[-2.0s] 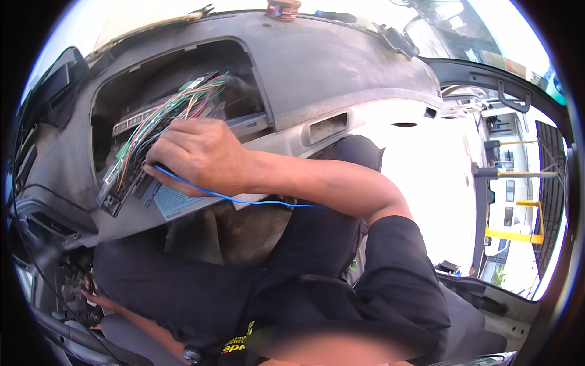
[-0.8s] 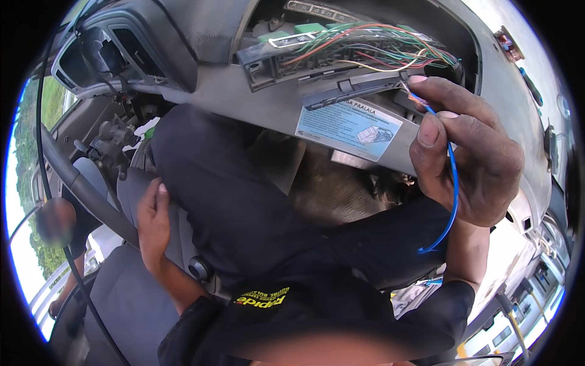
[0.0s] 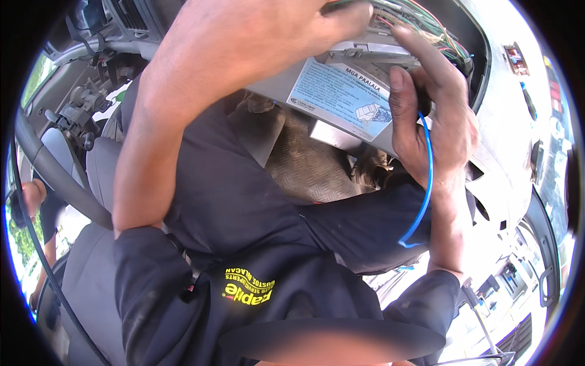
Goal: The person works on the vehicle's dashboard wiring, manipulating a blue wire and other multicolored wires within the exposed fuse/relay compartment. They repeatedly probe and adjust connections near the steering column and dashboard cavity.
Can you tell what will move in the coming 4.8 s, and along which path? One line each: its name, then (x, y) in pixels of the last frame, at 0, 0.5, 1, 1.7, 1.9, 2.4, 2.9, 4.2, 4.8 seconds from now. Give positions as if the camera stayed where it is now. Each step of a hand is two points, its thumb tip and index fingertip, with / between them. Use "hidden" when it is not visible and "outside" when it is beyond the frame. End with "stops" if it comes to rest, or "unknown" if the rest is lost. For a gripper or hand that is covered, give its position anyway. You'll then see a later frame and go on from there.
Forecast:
blue wire: (430, 188) (404, 201) (407, 202) (403, 203) (403, 203) (402, 204) (404, 205) (381, 218) (395, 209)
fuse/relay box with multicolored wires: (388, 23) (363, 17) (361, 15) (362, 18) (362, 18) (365, 20) (357, 15) (377, 30) (358, 7)
left hand: (362, 10)/outside outside (390, 11)/outside outside outside outside outside unknown
right hand: (385, 72)/(396, 30) (379, 75)/(364, 31) (375, 80)/(361, 39) (371, 81)/(358, 38) (372, 82)/(360, 38) (370, 83)/(359, 38) (373, 84)/(362, 39) (359, 86)/(359, 34) (369, 87)/(360, 36)

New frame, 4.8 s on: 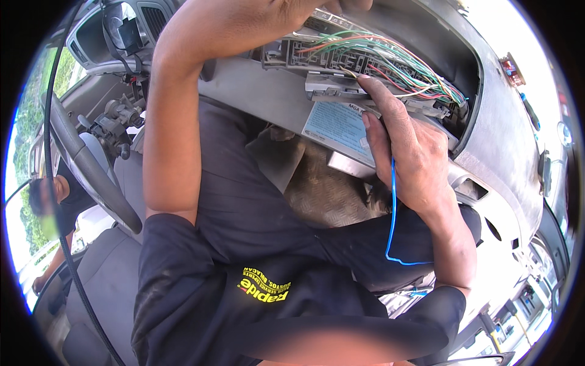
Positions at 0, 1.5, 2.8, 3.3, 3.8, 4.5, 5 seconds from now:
blue wire: (393, 224) (442, 213) (386, 236) (386, 236) (379, 235) (393, 227) (414, 187)
fuse/relay box with multicolored wires: (352, 53) (354, 49) (381, 67) stops
left hand: outside/(364, 4) (345, 21)/(323, 25) (365, 45)/(350, 34) (382, 61)/(364, 40) (369, 52)/(361, 35) (367, 65)/(371, 39) (363, 57)/(366, 38)
right hand: (370, 120)/(358, 77) (398, 94)/(396, 71) (378, 125)/(370, 91) (376, 127)/(371, 90) (373, 127)/(370, 93) (399, 108)/(394, 79) (450, 97)/(448, 79)

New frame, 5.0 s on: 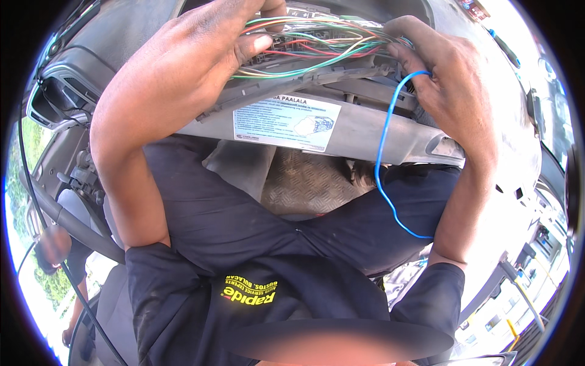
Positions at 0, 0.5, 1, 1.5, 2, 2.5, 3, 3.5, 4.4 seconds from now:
blue wire: (378, 165) (401, 159) (386, 159) (326, 200) (329, 223) (326, 202) (436, 147) (538, 178) hidden
fuse/relay box with multicolored wires: (297, 41) (302, 44) (296, 43) (284, 44) (289, 44) (296, 45) (294, 35) (270, 8) (274, 58)
left hand: (260, 39)/(260, 17) (289, 23)/(262, 26) (268, 46)/(273, 25) (241, 32)/(250, 22) (247, 32)/(252, 22) (269, 40)/(253, 21) (243, 47)/(244, 8) outside (157, 90)/(179, 48)
right hand: (396, 47)/(388, 27) (404, 43)/(395, 38) (393, 40)/(393, 41) (322, 90)/(309, 47) (323, 106)/(306, 83) (337, 129)/(315, 98) (470, 40)/(457, 28) (518, 48)/(475, 27) (559, 147)/(551, 191)

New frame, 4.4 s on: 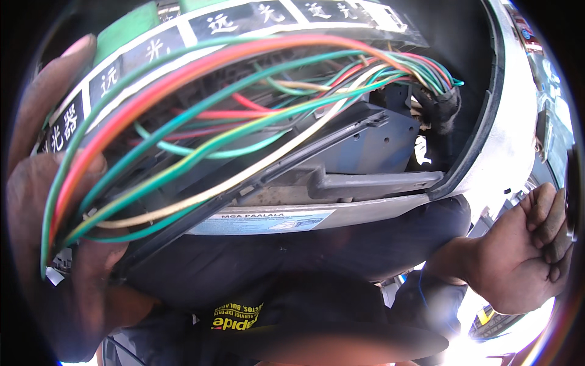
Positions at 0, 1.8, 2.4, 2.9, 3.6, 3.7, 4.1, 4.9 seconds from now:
fuse/relay box with multicolored wires: (219, 82) (153, 68) stops
left hand: (76, 226)/(65, 157) (92, 213)/(87, 166) (72, 200)/(70, 157) unknown

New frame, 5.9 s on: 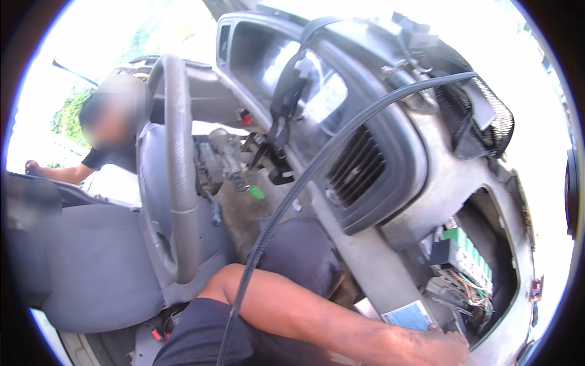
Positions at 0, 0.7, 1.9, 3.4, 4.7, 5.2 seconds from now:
right hand: (429, 332)/(436, 313) (398, 340)/(404, 322) (397, 340)/(405, 320) outside outside outside

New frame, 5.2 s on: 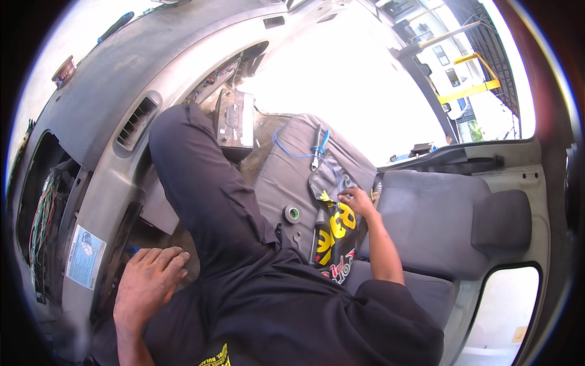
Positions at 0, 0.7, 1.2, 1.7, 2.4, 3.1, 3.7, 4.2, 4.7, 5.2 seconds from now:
left hand: (182, 276)/(182, 256) (68, 276)/(33, 250) (66, 285)/(36, 247) (64, 276)/(45, 250) (42, 264)/(37, 251) (56, 279)/(52, 260) (66, 275)/(54, 270) (66, 269)/(37, 255) (68, 260)/(37, 249) (66, 259)/(34, 248)
right hand: (337, 198)/(339, 195) (259, 110)/(251, 101) (56, 207)/(44, 217) (60, 217)/(43, 213) (67, 219)/(52, 216) stops

